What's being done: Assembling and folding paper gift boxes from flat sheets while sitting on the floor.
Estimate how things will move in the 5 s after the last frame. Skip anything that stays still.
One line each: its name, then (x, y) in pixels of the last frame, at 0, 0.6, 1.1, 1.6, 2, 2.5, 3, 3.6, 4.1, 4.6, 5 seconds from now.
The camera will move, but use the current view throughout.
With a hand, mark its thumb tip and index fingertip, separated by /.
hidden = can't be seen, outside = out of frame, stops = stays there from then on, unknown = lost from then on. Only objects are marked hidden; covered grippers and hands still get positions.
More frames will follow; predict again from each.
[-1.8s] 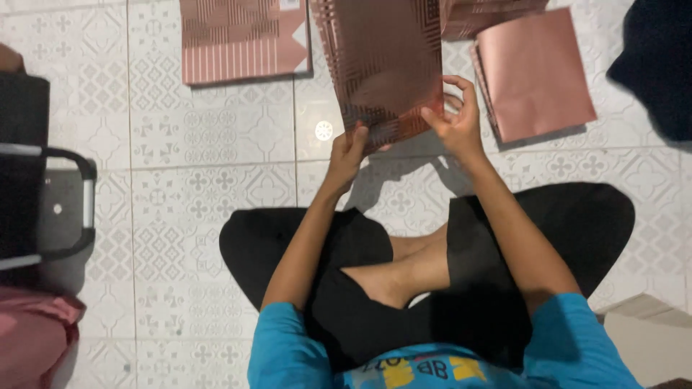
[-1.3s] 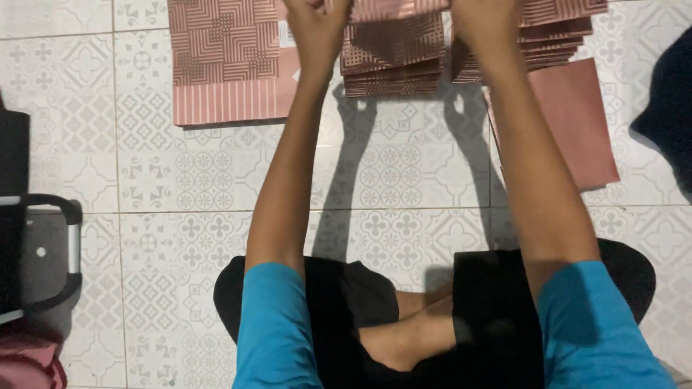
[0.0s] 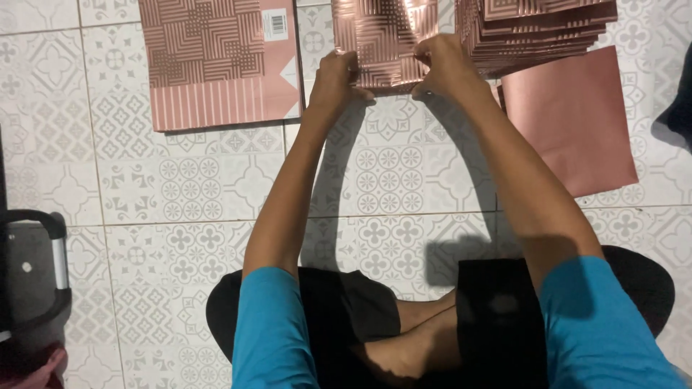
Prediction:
shiny copper patterned folded paper bag: (386, 35) (387, 30) (396, 19) (402, 11) (401, 24) (403, 19) (401, 25) (394, 52) (396, 43) (393, 41) (394, 37)
left hand: (369, 103)/(355, 77) (362, 94)/(367, 58) (372, 55)/(370, 57) (393, 67)/(395, 41) (382, 49)/(383, 45) (389, 50)/(389, 21) (386, 51)/(386, 25) (394, 71)/(384, 47) (386, 76)/(393, 41) (388, 69)/(387, 40) (394, 68)/(386, 36)
right hand: (419, 97)/(417, 52) (423, 100)/(420, 56) (424, 90)/(431, 59) (418, 51)/(421, 52) (405, 42)/(408, 37) (404, 46)/(410, 13) (408, 47)/(406, 18) (396, 75)/(403, 38) (390, 78)/(399, 39) (390, 75)/(392, 43) (388, 79)/(394, 42)

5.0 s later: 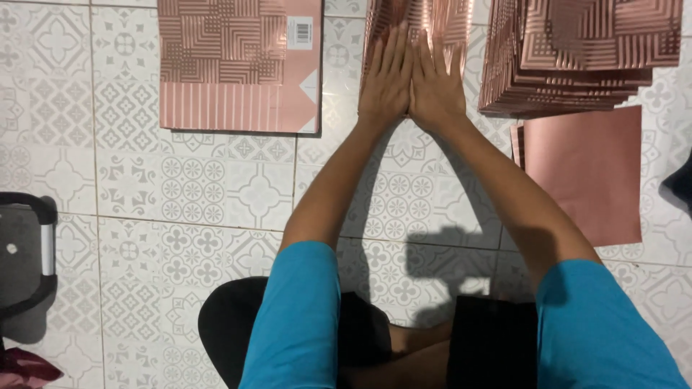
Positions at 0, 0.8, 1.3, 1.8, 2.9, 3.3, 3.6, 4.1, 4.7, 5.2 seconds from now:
shiny copper patterned folded paper bag: (418, 39) (391, 56) (490, 71) (490, 71) (490, 71) (490, 71) (490, 71) (490, 71) hidden hidden
pink patterned paper sheet with barcode: (240, 61) (240, 61) (240, 61) (198, 85) (218, 185) (315, 285) (374, 319) (469, 318) (482, 304) (502, 344)
left hand: (413, 72)/(410, 36) (347, 128)/(346, 111) (279, 142)/(264, 123) (270, 128)/(258, 117) (277, 134)/(268, 136) (309, 196)/(294, 188) (342, 232)/(327, 207) (331, 208)/(337, 180) (363, 196)/(349, 184) (365, 210)/(352, 198)
right hand: (406, 84)/(417, 44) (394, 91)/(385, 84) (314, 128)/(306, 99) (318, 113)/(311, 89) (340, 190)/(339, 186) (412, 194)/(438, 170) (485, 178)/(512, 158) (534, 194)/(552, 171) (531, 204)/(550, 188) (540, 218)/(554, 211)

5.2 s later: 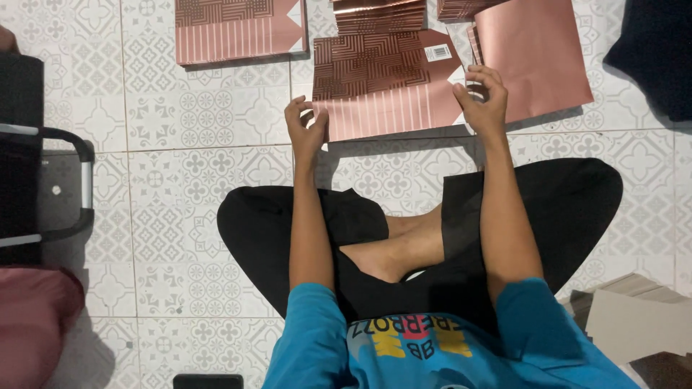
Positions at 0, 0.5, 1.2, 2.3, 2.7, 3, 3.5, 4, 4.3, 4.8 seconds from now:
pink patterned paper sheet with barcode: (389, 86) (396, 87) (391, 107) (398, 106) (384, 101) (389, 76) (392, 70) (389, 81) (395, 82) (402, 82)
left hand: (325, 114)/(314, 106) (328, 114)/(317, 105) (310, 107)/(319, 95) (262, 102)/(315, 94) (333, 126)/(323, 104) (334, 117)/(324, 112) (341, 103)/(338, 111) (342, 106)/(333, 118) (377, 126)/(359, 101) (370, 125)/(377, 108)
right hand: (455, 89)/(463, 80) (464, 84)/(466, 83) (473, 88)/(474, 73) (512, 86)/(509, 87) (453, 102)/(455, 85) (455, 97)/(462, 89) (450, 88)/(466, 81) (390, 131)/(385, 113) (392, 127)/(387, 111) (398, 119)/(400, 105)

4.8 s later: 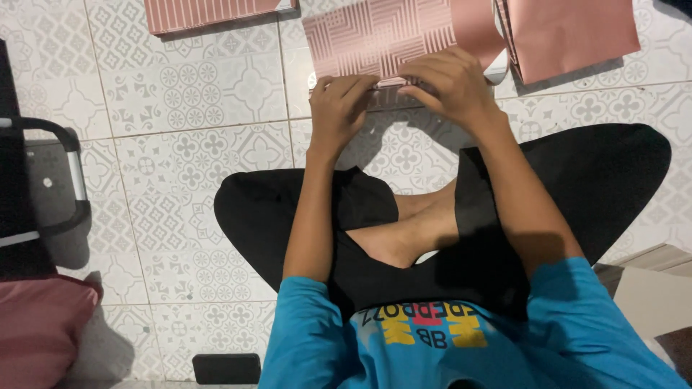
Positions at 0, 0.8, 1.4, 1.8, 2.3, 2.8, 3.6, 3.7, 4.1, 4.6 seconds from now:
pink patterned paper sheet with barcode: (402, 45) (406, 77) (419, 105) (425, 84) (430, 74) (409, 71) (389, 54) (391, 55) stops
left hand: (369, 98)/(375, 78) (387, 95)/(388, 82) (365, 94)/(345, 70) (352, 107)/(347, 84) (345, 103)/(344, 97) (324, 89)/(324, 95) (329, 132)/(337, 124) (337, 126)/(342, 120) (345, 122)/(358, 105) (346, 122)/(359, 102)
right hand: (401, 89)/(402, 72) (402, 91)/(402, 89) (430, 80)/(430, 85) (441, 72)/(439, 75) (443, 73)/(442, 75) (426, 74)/(422, 78) (399, 115)/(396, 112) (397, 108)/(398, 108) (405, 106)/(386, 86) (396, 109)/(389, 77)

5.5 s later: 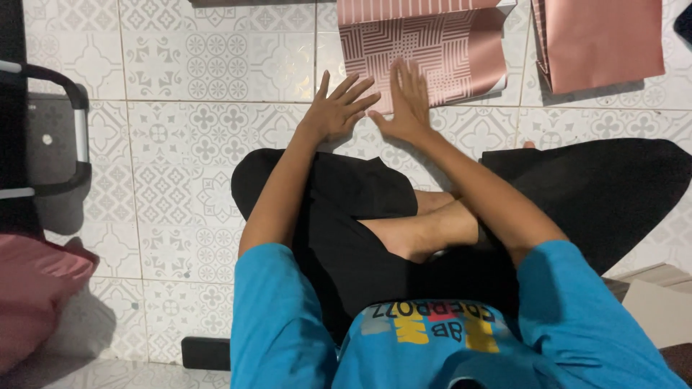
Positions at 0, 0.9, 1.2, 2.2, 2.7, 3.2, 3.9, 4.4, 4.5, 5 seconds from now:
pink patterned paper sheet with barcode: (422, 49) (411, 42) (408, 42) (407, 51) (413, 71) (410, 75) (389, 64) (385, 71) stops
left hand: (365, 113)/(376, 93) (402, 96)/(403, 82) (415, 103)/(404, 64) (411, 114)/(399, 73) (416, 138)/(402, 96) (413, 143)/(401, 98) (387, 100)/(363, 60) (424, 94)/(414, 61) (428, 98)/(419, 61) (429, 99)/(418, 62)
right hand: (372, 112)/(395, 62) (414, 106)/(473, 32) (420, 107)/(480, 33) (496, 111)/(508, 44) (423, 112)/(414, 67) (422, 49)/(415, 7) (457, 93)/(453, 72) (447, 108)/(445, 94) (452, 110)/(447, 88) (446, 70)/(450, 38)

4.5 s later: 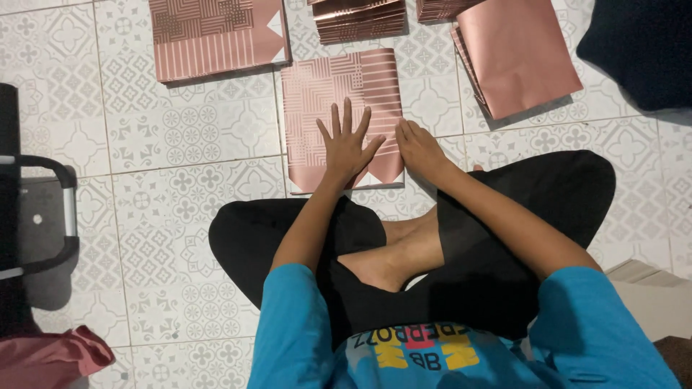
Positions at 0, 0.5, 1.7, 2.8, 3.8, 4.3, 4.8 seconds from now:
pink patterned paper sheet with barcode: (343, 120) (342, 122) (343, 120) (342, 124) (366, 102) (372, 87) (372, 91)
left hand: (382, 138)/(369, 108) (383, 139)/(369, 109) (384, 137)/(367, 104) (315, 122)/(284, 107) (306, 108)/(325, 97) (339, 108)/(329, 101) (334, 107)/(321, 93)
right hand: (405, 146)/(397, 128) (396, 113)/(394, 86) (401, 134)/(394, 88) (400, 133)/(411, 100) (424, 79)/(415, 84) (407, 84)/(412, 82) (410, 83)/(418, 79)

